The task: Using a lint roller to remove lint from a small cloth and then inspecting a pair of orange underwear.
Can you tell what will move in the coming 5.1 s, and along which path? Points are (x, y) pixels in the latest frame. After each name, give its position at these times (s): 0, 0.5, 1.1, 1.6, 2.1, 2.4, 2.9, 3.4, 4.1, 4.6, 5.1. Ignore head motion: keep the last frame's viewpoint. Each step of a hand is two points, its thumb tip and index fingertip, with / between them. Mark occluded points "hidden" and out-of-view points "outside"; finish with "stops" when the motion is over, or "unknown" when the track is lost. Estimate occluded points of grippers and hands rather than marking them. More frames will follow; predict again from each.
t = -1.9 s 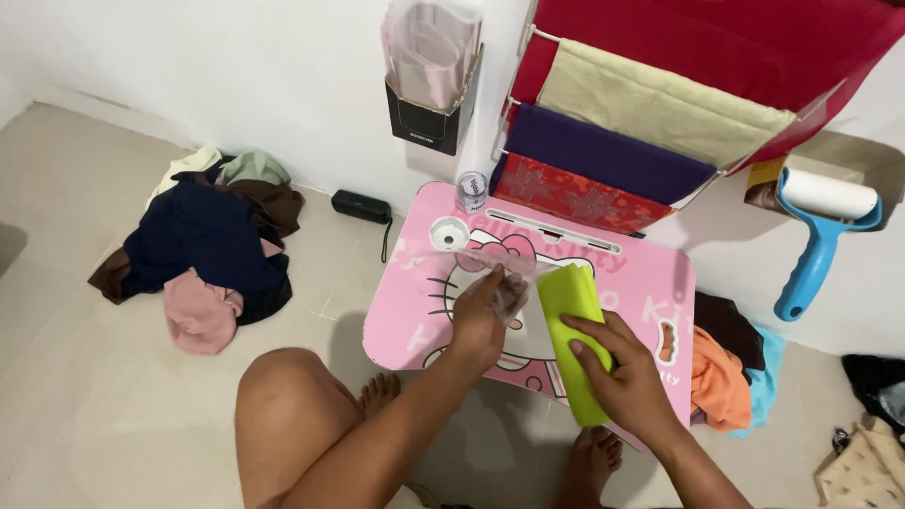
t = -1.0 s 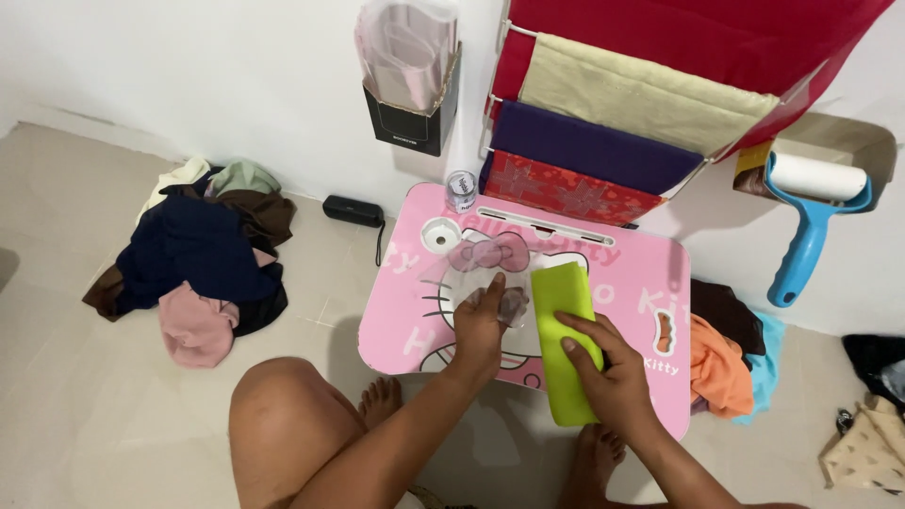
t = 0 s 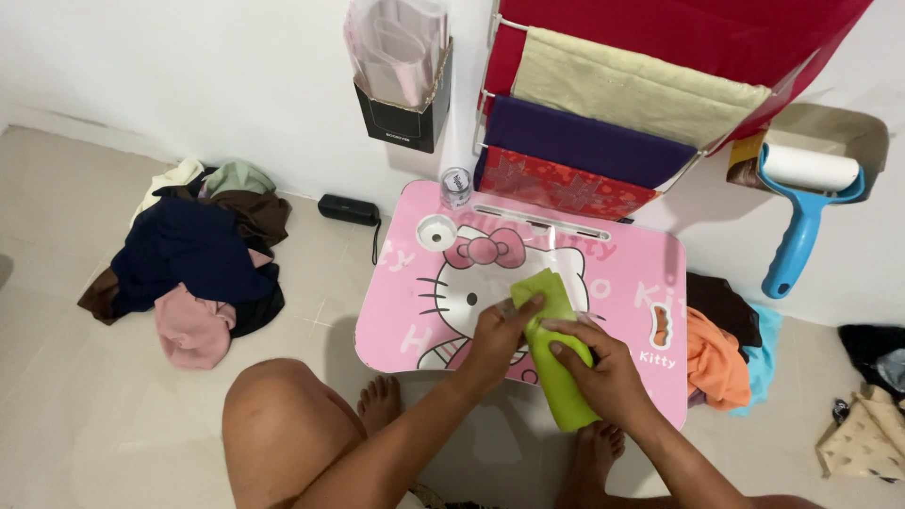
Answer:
folded lime green cloth: (556, 348) (541, 319) (532, 291) (522, 292) (523, 286) (527, 275) (526, 269) (512, 269) (530, 270) (535, 274) (540, 275)
clear plastic bag with white label: (544, 286) (535, 279) (526, 238) (525, 278) (533, 290) (540, 290) (542, 289) (534, 290) (546, 295) stops
left hand: (542, 298)/(537, 318) (512, 270)/(520, 269) (546, 287)/(538, 271) (472, 246)/(507, 244) (475, 254)/(515, 246) (495, 264)/(518, 246) (505, 265)/(533, 249) (483, 250)/(523, 242) (490, 249)/(527, 245) (506, 262)/(545, 252) (507, 259)/(543, 253)
right hand: (554, 347)/(545, 324) (561, 343)/(574, 296) (564, 328)/(583, 303) (561, 341)/(574, 310) (569, 339)/(578, 311) (579, 337)/(589, 304) (575, 327)/(585, 300) (551, 349)/(571, 295) (557, 343)/(534, 302) (546, 345)/(532, 304) (557, 353)/(525, 300)

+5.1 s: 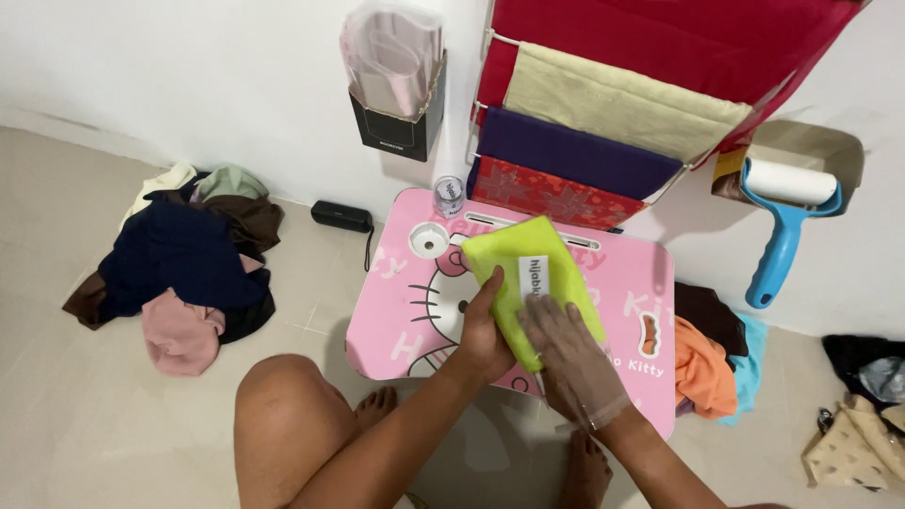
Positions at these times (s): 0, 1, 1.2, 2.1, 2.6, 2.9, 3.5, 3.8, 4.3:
folded lime green cloth: (532, 287) (511, 274) (526, 275) (541, 300) (549, 328) stops
clear plastic bag with white label: (543, 311) (527, 273) (532, 273) (537, 313) (537, 316) (537, 318) (532, 334) stops
left hand: (500, 270)/(536, 265) (511, 276)/(519, 264) (516, 283)/(522, 273) (540, 468)/(522, 464) (487, 370)/(503, 359) (477, 370)/(492, 363) (474, 388)/(488, 375) (480, 385)/(483, 379) (486, 373)/(490, 370)
right hand: (550, 364)/(518, 310) (558, 308)/(532, 294) (568, 297)/(566, 283) (569, 360)/(553, 321) (562, 388)/(554, 375) (567, 392)/(557, 381) (562, 409)/(553, 392) (561, 404)/(556, 394) (567, 393)/(564, 388)

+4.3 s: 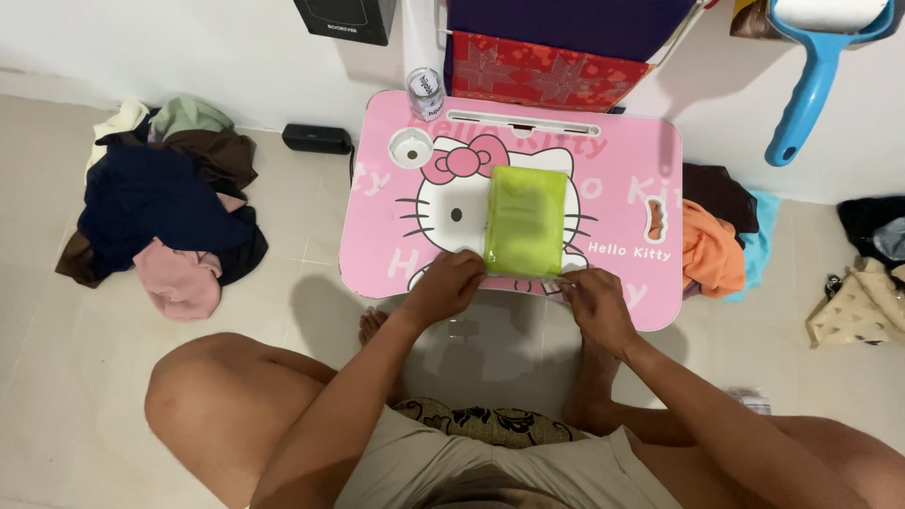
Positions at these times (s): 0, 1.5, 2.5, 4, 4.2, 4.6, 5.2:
folded lime green cloth: (526, 221) (526, 221) (531, 217) (533, 239) (517, 249) (514, 255) (525, 239)
clear plastic bag with white label: (525, 232) (523, 234) (531, 226) (532, 240) (517, 250) (512, 257) (524, 241)
left hand: (481, 278)/(485, 275) (478, 278)/(477, 283) (480, 270)/(483, 252) (509, 194)/(496, 182) (511, 189)/(496, 185) (544, 212)/(537, 199) (511, 221)/(510, 195)
right hand: (565, 287)/(562, 283) (566, 297)/(557, 291) (580, 270)/(574, 264) (586, 218)/(588, 209) (571, 216)/(579, 208) (560, 266)/(567, 266) (538, 236)/(560, 203)

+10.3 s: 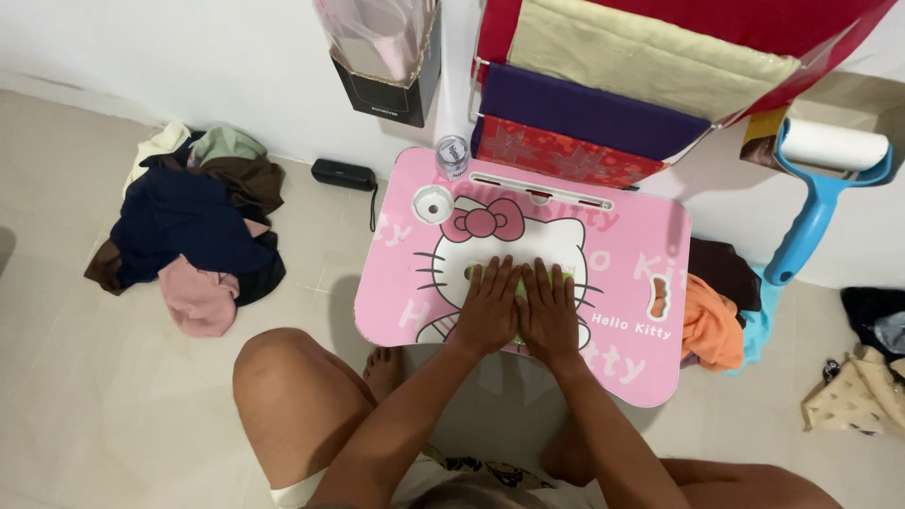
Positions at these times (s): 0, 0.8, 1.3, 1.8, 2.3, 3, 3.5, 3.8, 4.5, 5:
folded lime green cloth: (520, 297) (520, 297) (520, 297) (525, 305) (536, 304) (809, 390) outside outside outside outside
clear plastic bag with white label: (520, 297) (520, 297) (520, 297) (525, 305) (533, 304) (805, 392) outside outside outside outside
left hand: (515, 299)/(520, 268) (517, 301)/(520, 266) (528, 312)/(521, 267) (529, 310)/(514, 264) (536, 313)/(506, 253) (808, 383)/(805, 357) outside outside outside outside
right hand: (516, 299)/(525, 267) (514, 296)/(523, 266) (527, 292)/(536, 259) (548, 286)/(572, 281) (562, 294)/(573, 283) (873, 416)/outside outside outside outside outside

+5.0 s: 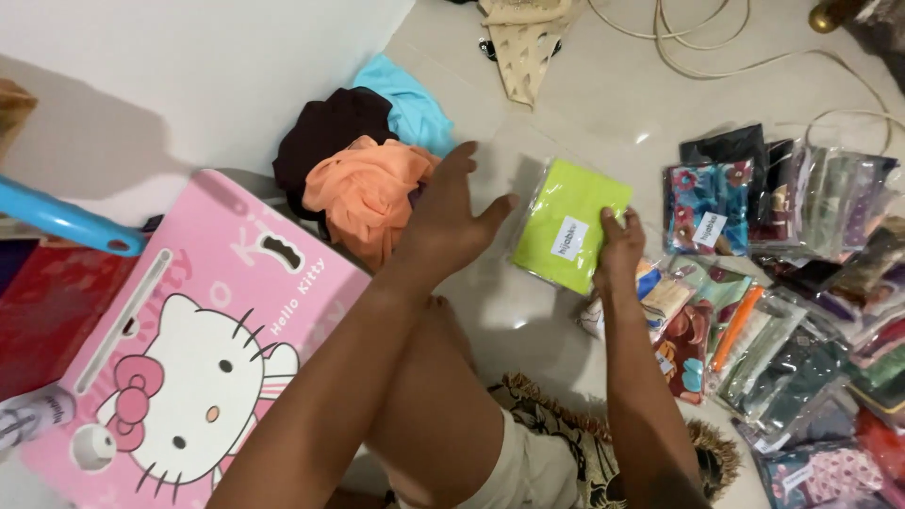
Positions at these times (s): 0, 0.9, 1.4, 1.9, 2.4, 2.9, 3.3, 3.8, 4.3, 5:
folded lime green cloth: (571, 226) (558, 242) (556, 237) (556, 237) (556, 237) hidden hidden hidden hidden hidden
clear plastic bag with white label: (570, 226) (555, 242) (553, 238) (553, 238) (553, 238) hidden hidden hidden hidden hidden
orange cloth: (368, 191) (368, 191) (368, 191) (299, 155) (221, 258) outside outside outside (144, 454) outside
left hand: (512, 198)/(469, 149) (362, 137)/(321, 108) (331, 279)/(299, 258) (326, 280)/(298, 261) (303, 291)/(256, 239) outside outside (26, 498)/(42, 455) outside outside
right hand: (611, 215)/(618, 210) (584, 232)/(607, 235) (439, 184)/(440, 169) (332, 74)/(333, 78) (366, 103)/(373, 124) outside outside outside (263, 340)/(263, 323) outside

